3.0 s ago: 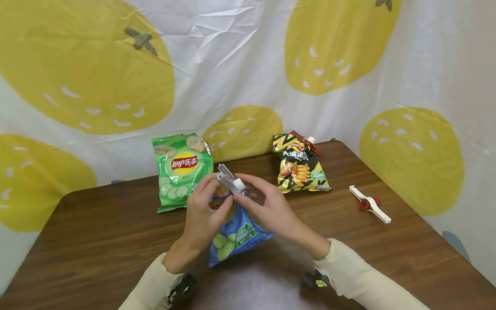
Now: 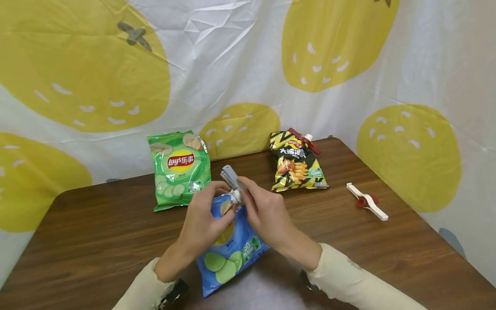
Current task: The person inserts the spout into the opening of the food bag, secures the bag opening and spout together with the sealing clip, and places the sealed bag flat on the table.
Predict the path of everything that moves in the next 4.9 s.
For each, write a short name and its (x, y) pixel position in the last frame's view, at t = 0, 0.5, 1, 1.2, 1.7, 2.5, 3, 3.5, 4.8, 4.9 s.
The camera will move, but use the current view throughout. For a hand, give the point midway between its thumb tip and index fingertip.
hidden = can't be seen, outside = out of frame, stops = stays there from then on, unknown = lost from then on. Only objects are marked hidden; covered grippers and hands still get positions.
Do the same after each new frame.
blue Lay's chip bag: (230, 243) (228, 236) (226, 236) (212, 238) (211, 231) (209, 239) (207, 240) stops
white capped spout: (236, 196) (233, 189) (237, 195) (237, 200) (229, 208) (226, 214) (224, 215) (225, 208) stops
gray sealing clip: (233, 180) (254, 199) (274, 213) stops
left hand: (237, 195) (232, 191) (235, 195) (229, 188) (209, 190) (207, 185) (203, 181) (207, 184) (197, 178) (195, 178)
right hand: (243, 183) (267, 198) (237, 195) (239, 199) (230, 208) (227, 209) (225, 212) (225, 204) (219, 208) (221, 204)

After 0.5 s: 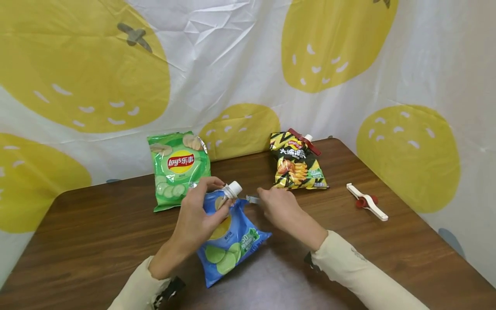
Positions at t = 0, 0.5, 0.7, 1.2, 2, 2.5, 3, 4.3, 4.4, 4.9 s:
blue Lay's chip bag: (228, 237) (226, 236) (212, 238) (211, 231) (209, 239) (207, 241) (205, 242) (200, 242) (203, 241) (204, 242)
white capped spout: (233, 189) (237, 195) (237, 200) (229, 208) (226, 214) (224, 215) (225, 208) stops
gray sealing clip: (253, 200) (273, 214) stops
left hand: (232, 191) (235, 195) (229, 188) (208, 190) (207, 185) (203, 182) (207, 184) (197, 178) (195, 179) (215, 210)
right hand: (267, 198) (237, 195) (238, 199) (230, 209) (227, 209) (225, 213) (225, 204) (219, 208) stops

